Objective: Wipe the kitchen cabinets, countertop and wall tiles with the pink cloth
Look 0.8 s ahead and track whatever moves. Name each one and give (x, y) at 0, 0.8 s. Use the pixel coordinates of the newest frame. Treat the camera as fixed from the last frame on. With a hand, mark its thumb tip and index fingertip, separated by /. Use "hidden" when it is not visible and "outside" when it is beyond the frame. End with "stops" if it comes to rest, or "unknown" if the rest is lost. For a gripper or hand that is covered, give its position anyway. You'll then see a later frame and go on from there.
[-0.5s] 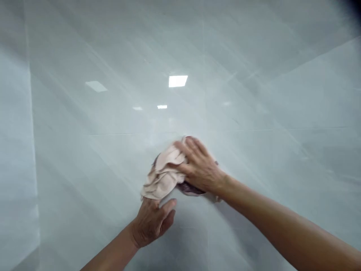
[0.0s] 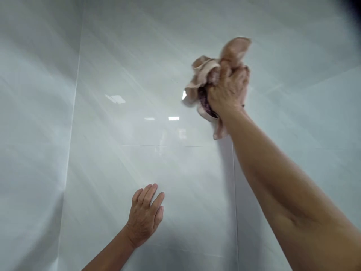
pink cloth: (214, 81) outside
left hand: (159, 204)/(163, 195) (174, 270)/(162, 218)
right hand: (208, 84)/(225, 65) (158, 255)/(153, 252)

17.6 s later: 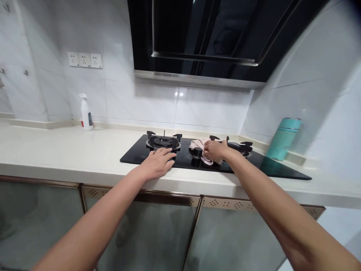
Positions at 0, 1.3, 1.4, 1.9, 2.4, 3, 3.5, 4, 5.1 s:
pink cloth: (202, 151) (208, 159) (211, 163) (221, 176) (164, 175) (261, 184) (242, 184) hidden (252, 202)
left hand: (173, 163)/(175, 157) (175, 167)/(176, 162) (175, 167)/(175, 162) (173, 159)/(175, 154) (167, 155)/(167, 156) (242, 198)/(249, 188) (250, 168)/(238, 163) (252, 191)/(245, 175) (261, 202)/(266, 169)
right hand: (205, 153)/(209, 157) (212, 162)/(213, 165) (219, 168)/(219, 172) (213, 171)/(211, 159) (157, 185)/(160, 165) (259, 192)/(265, 177) (230, 192)/(235, 171) unknown

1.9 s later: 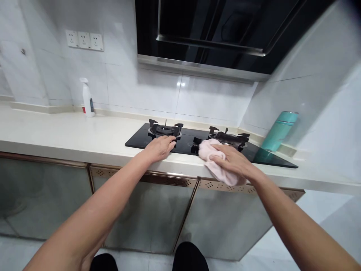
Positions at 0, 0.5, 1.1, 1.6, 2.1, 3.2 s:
pink cloth: (218, 160) (166, 157) (252, 168) (236, 167) hidden (243, 182)
left hand: (175, 143)/(177, 140) (170, 139)/(169, 141) (234, 177)/(242, 170) (245, 153)/(234, 149) (244, 173)/(239, 160) (251, 182)/(259, 154)
right hand: (211, 156)/(210, 145) (160, 165)/(163, 148) (250, 175)/(257, 162) (224, 174)/(231, 157) unknown

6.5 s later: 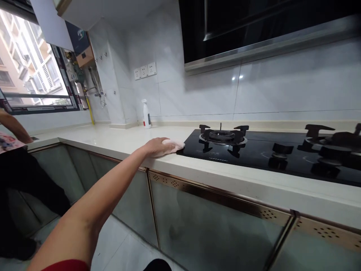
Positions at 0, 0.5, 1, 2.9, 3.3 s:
pink cloth: (171, 146) (187, 140) (174, 157) (146, 183) (185, 196)
left hand: (176, 147)/(170, 142) (190, 140)/(188, 138) (174, 165)/(177, 157) (155, 181)/(149, 172) (202, 211)/(196, 189)

